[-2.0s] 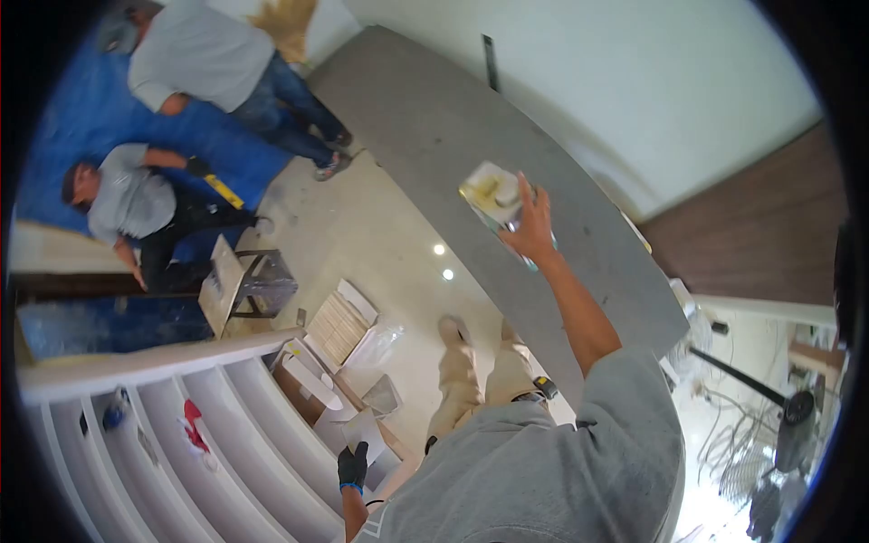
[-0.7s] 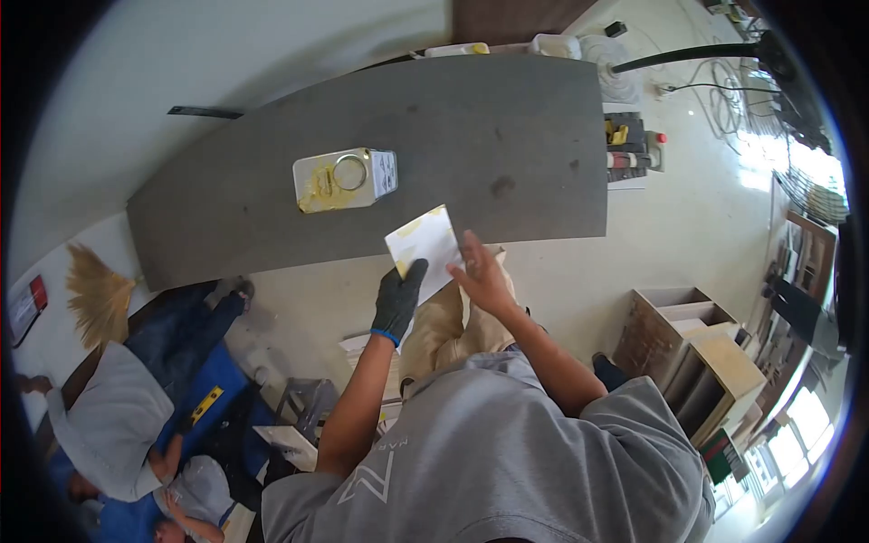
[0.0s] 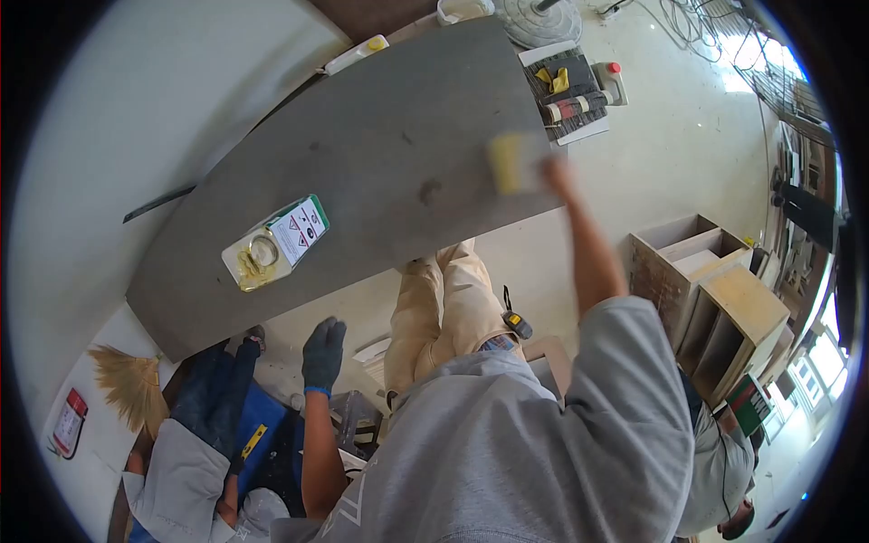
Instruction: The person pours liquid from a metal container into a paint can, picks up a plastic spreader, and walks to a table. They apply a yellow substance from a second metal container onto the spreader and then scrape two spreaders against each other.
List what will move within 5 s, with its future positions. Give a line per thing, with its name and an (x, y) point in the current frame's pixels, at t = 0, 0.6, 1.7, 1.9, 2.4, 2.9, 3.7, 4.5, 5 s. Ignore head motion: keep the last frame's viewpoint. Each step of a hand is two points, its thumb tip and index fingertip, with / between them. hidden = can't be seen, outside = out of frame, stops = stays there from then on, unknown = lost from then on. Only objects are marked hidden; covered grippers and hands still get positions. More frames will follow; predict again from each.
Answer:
rectangular metal glue can: (276, 243) (276, 243) (280, 240) (266, 249) (220, 300) stops
white glue-stained plastic spreader: (517, 163) (448, 86) (412, 220) (390, 194) (264, 270) (219, 382) (176, 387) (260, 446) (277, 460)
left hand: (338, 327)/(333, 325) (358, 346)/(358, 344) (296, 252)/(273, 229) (240, 284)/(217, 265) (195, 316)/(190, 275) (199, 388)/(208, 359) (270, 434)/(227, 457) (240, 447)/(238, 414) (259, 467)/(253, 427)
right hand: (539, 169)/(542, 172) (469, 75)/(477, 76) (410, 241)/(413, 221) (409, 205)/(410, 201) (284, 299)/(282, 262) (227, 400)/(181, 305) (231, 406)/(203, 342) (224, 441)/(227, 418) (268, 464)/(253, 442)

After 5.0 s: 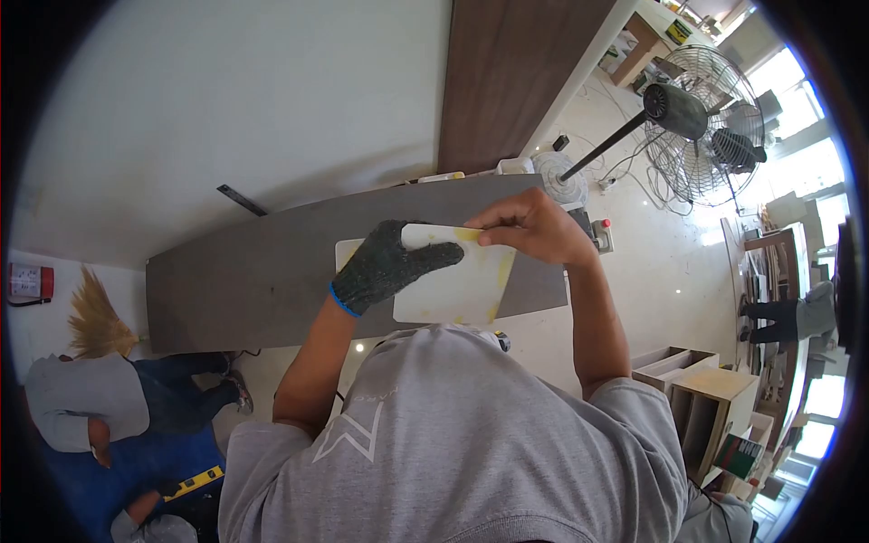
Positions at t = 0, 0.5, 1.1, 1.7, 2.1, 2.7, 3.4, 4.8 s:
left hand: (457, 256)/(449, 249) (461, 254)/(456, 242) (464, 261)/(458, 247) (462, 260)/(455, 248) (451, 264)/(443, 254) (441, 239)/(439, 235) stops
right hand: (480, 243)/(476, 230) (486, 238)/(484, 229) (486, 244)/(487, 234) (481, 242)/(483, 232) (462, 254)/(472, 242) (493, 213)/(484, 203) (478, 209)/(483, 221) (553, 153)/(530, 183)

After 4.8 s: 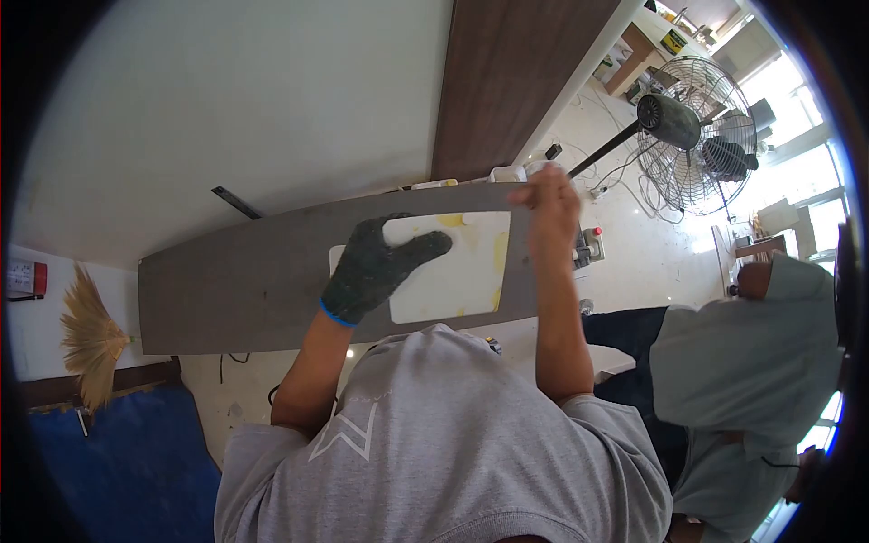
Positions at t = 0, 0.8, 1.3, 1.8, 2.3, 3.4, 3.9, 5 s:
white glue-stained plastic spreader: (448, 266) (407, 263) (498, 312) (471, 298) (465, 292) (472, 288) (480, 287) (525, 232)
left hand: (445, 239)/(440, 237) (396, 240)/(396, 233) (515, 278)/(504, 278) (463, 238)/(457, 243) (468, 238)/(457, 245) (467, 229)/(461, 240) (487, 239)/(474, 247) (493, 209)/(499, 200)
right hand: (551, 161)/(528, 190) (645, 320)/(658, 308) (526, 298)/(530, 290) (499, 274)/(503, 272) (491, 268)/(490, 261) (492, 244)/(496, 239) (499, 244)/(517, 242) (556, 233)/(543, 233)

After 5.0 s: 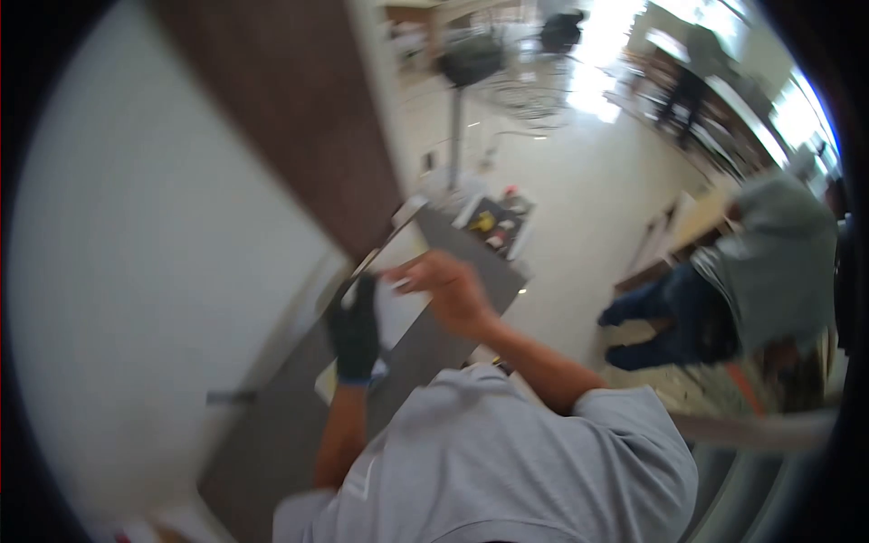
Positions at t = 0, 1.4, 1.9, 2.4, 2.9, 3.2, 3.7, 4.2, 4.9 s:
white glue-stained plastic spreader: (396, 285) (396, 268) (400, 273) (413, 277) (408, 278) (418, 281) (406, 285) (417, 297) (416, 286)
left hand: (364, 287)/(365, 275) (329, 268)/(348, 264) (340, 282)/(360, 274) (353, 281)/(372, 274) (354, 282)/(372, 273) (365, 282)/(379, 273) (399, 301)/(387, 280) (400, 295)/(384, 266) (412, 302)/(396, 272)
right hand: (412, 269)/(404, 278) (458, 263)/(456, 250) (451, 255)/(453, 262) (462, 245)/(467, 257) (463, 253)/(467, 260) (469, 250)/(484, 262) (461, 263)/(466, 272) (468, 291)/(479, 294) (460, 286)/(462, 282)

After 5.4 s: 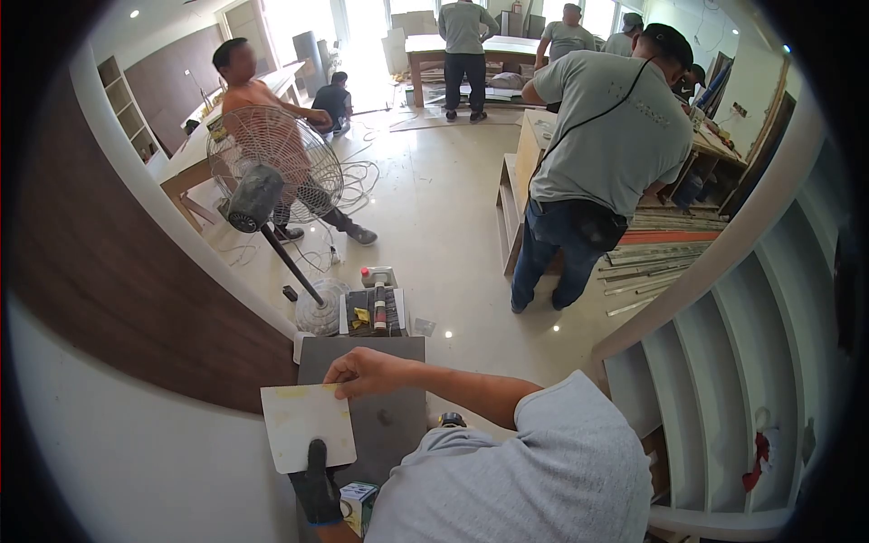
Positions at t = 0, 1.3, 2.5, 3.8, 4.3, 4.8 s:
right hand: (335, 394)/(332, 390) (324, 384)/(330, 390) (333, 378)/(342, 382) (324, 371)/(334, 367) (332, 350)/(334, 369) (327, 378)/(331, 393)

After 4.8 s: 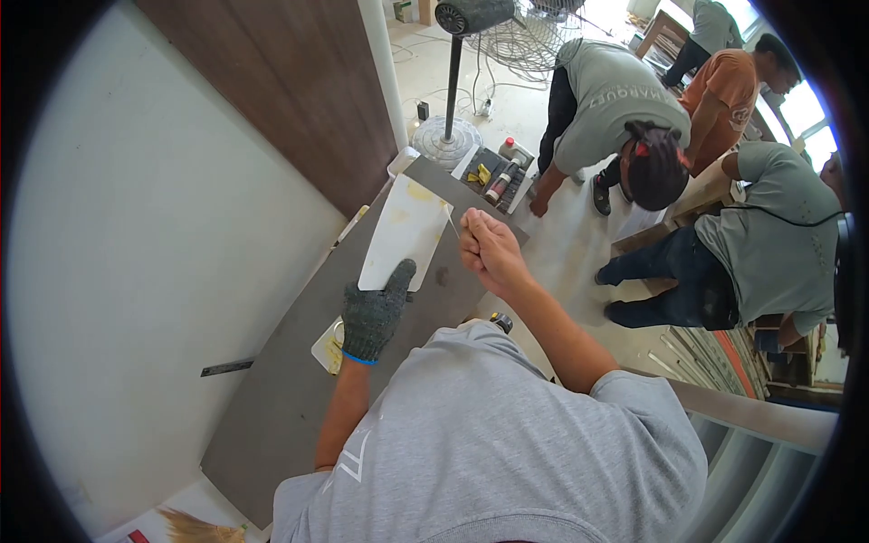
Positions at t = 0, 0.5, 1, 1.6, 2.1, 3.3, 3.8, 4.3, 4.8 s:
white glue-stained plastic spreader: (405, 235) (408, 244) (411, 243) (377, 233) (427, 251) (438, 251) (445, 250) stops
left hand: (409, 269)/(400, 259) (404, 267)/(396, 275) (403, 265)/(397, 273) (385, 262)/(371, 239) (433, 276)/(417, 244) (444, 274)/(429, 237) (445, 276)/(430, 240) stops
right hand: (471, 208)/(462, 224) (462, 212)/(459, 231) (467, 214)/(466, 233) (514, 188)/(502, 185) (471, 223)/(466, 229) (486, 232)/(487, 234) (488, 218)/(495, 225) (489, 230)/(488, 233) (489, 223)/(498, 233)

